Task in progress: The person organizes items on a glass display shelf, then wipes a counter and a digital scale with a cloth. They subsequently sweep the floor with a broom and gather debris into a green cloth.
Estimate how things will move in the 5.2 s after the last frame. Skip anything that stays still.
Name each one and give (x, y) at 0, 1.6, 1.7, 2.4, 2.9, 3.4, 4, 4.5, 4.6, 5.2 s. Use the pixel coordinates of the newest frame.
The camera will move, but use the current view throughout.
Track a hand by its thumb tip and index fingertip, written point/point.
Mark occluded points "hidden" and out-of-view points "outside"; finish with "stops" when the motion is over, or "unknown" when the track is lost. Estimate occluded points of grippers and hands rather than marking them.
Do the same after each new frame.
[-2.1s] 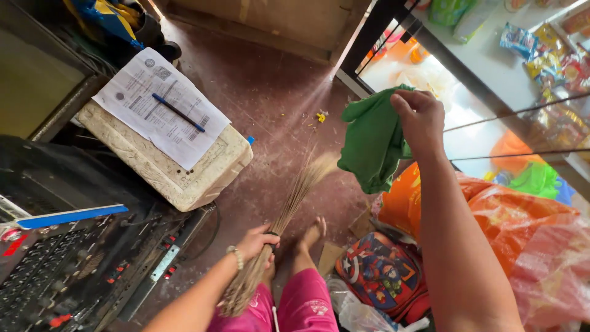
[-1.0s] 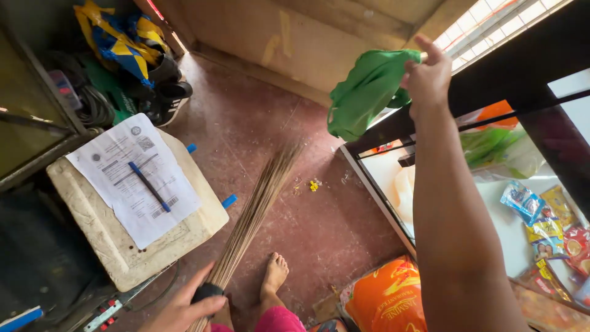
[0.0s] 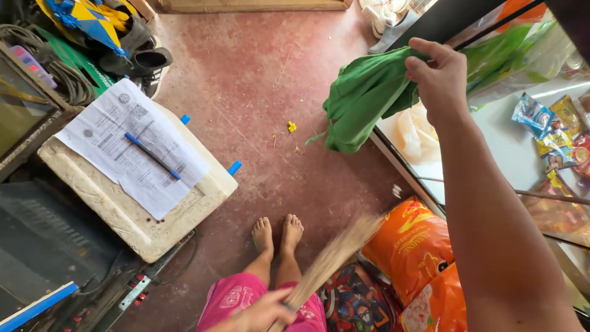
stick broom: (313, 277) (370, 272) (332, 232) (346, 228) (325, 213) (266, 192) (308, 214) (334, 297) (335, 214) (336, 276)
green cloth: (367, 100) (407, 121) (407, 116) (413, 121) (423, 127) (371, 113) (317, 57) (301, 41) (297, 41) (291, 69)
small yellow scrap: (291, 126) (291, 126) (291, 126) (291, 126) (291, 126) (260, 83) hidden hidden hidden hidden
left hand: (288, 313)/(296, 292) (364, 281)/(357, 260) (337, 245)/(331, 237) (353, 251)/(344, 229) (328, 242)/(313, 220) (275, 216)/(267, 204) (324, 266)/(299, 235) (356, 259)/(342, 255) (361, 212)/(347, 207) (347, 264)/(342, 259)
right hand: (407, 63)/(410, 43) (438, 106)/(436, 88) (445, 101)/(442, 81) (467, 98)/(464, 80) (474, 115)/(466, 98) (414, 89)/(408, 72) (347, 35)/(341, 39) (314, 1)/(308, 5) outside/(306, 4) (288, 26)/(284, 30)

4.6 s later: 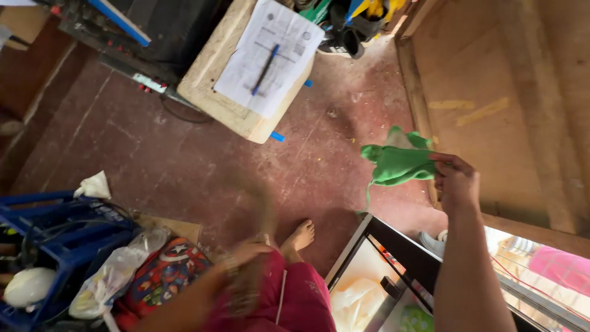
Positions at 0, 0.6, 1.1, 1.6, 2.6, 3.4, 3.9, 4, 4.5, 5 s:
stick broom: (258, 235) (202, 249) (153, 281) (174, 285) (173, 235) (128, 269) (153, 208) (162, 229) (66, 183) (144, 176)
green cloth: (399, 160) (372, 161) (348, 154) (320, 164) (243, 186) (201, 173) (196, 168) (197, 166) (205, 157) (212, 165)
left hand: (265, 259)/(267, 245) (214, 256)/(219, 251) (164, 299)/(168, 287) (170, 312)/(173, 291) (187, 254)/(189, 250) (116, 290)/(125, 270) (153, 230)/(155, 215) (155, 248)/(161, 227) (82, 181)/(70, 183) (128, 195)/(148, 175)
right hand: (438, 165)/(432, 160) (407, 150)/(403, 147) (380, 150)/(377, 147) (346, 151)/(343, 152) (262, 179)/(263, 183) (222, 176)/(224, 179) (210, 168)/(213, 172) (211, 166)/(213, 169) (220, 165)/(224, 169) (232, 168)/(234, 174)

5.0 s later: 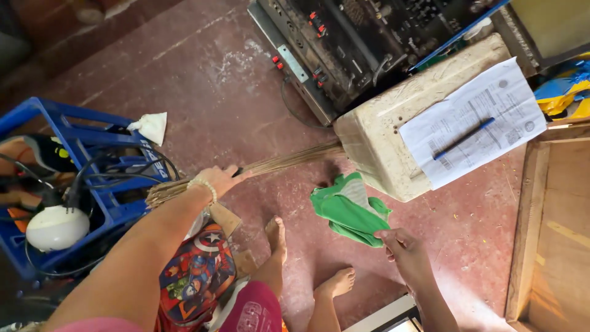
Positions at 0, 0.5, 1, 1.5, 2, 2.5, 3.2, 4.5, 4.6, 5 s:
stick broom: (249, 171) (279, 234) (284, 281) (236, 327) outside outside outside outside outside outside
green cloth: (350, 210) (395, 248) (449, 294) (515, 269) (508, 291) (490, 324) (444, 317) (444, 328) outside (447, 322)
left hand: (223, 184)/(253, 171) (251, 278)/(270, 244) (290, 330)/(280, 294) outside/(231, 320) outside outside outside outside outside outside
right hand: (384, 234)/(376, 237) (430, 276)/(419, 274) (490, 307)/(476, 304) outside/(583, 292) outside (536, 316)/(513, 304) (498, 319)/(481, 314) (501, 330)/(480, 323) outside/(490, 331) (499, 313)/(482, 314)

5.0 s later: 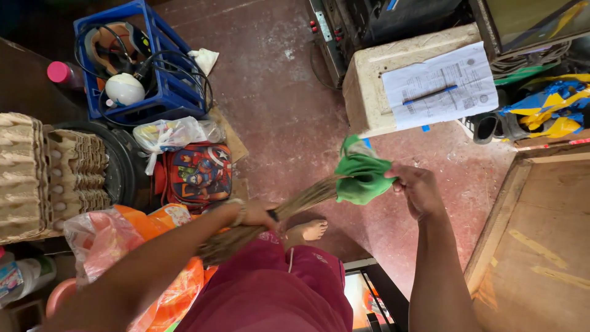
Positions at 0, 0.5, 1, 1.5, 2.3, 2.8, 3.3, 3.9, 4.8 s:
stick broom: (279, 212) (222, 158) (184, 117) (180, 85) (175, 46) (252, 69) (253, 84) (271, 104) (289, 98)
green cloth: (362, 173) (338, 165) (307, 129) (290, 92) (289, 73) (288, 83) (300, 101) (310, 103) (317, 124)
left hand: (273, 230)/(278, 219) (235, 160)/(237, 163) (189, 120)/(191, 124) (178, 89)/(183, 86) (168, 66)/(170, 65) (238, 89)/(238, 79) (236, 94)/(241, 86) (247, 113)/(264, 97) (267, 104)/(279, 93)
right hand: (395, 165)/(387, 173) (360, 162)/(353, 172) (324, 130)/(319, 142) (302, 96)/(298, 108) (294, 81)/(289, 90) (296, 94)/(292, 105) (307, 110)/(302, 120) (320, 116)/(314, 126) (326, 139)/(320, 148)

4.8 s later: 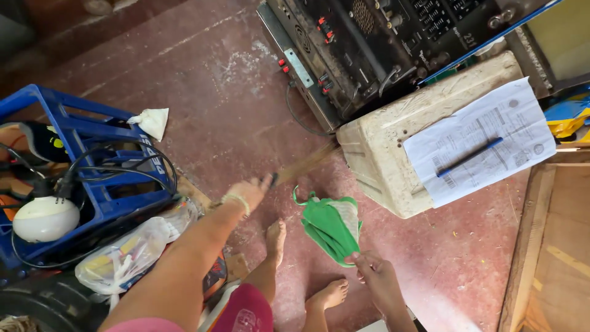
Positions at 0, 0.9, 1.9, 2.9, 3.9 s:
stick broom: (278, 177) (230, 271) outside outside outside
green cloth: (332, 229) (370, 267) (491, 300) outside outside
left hand: (251, 194)/(264, 172) (194, 325)/(205, 270) outside outside outside
right hand: (352, 257)/(345, 265) (396, 292)/(386, 295) (576, 305)/(551, 288) outside/(518, 330) outside

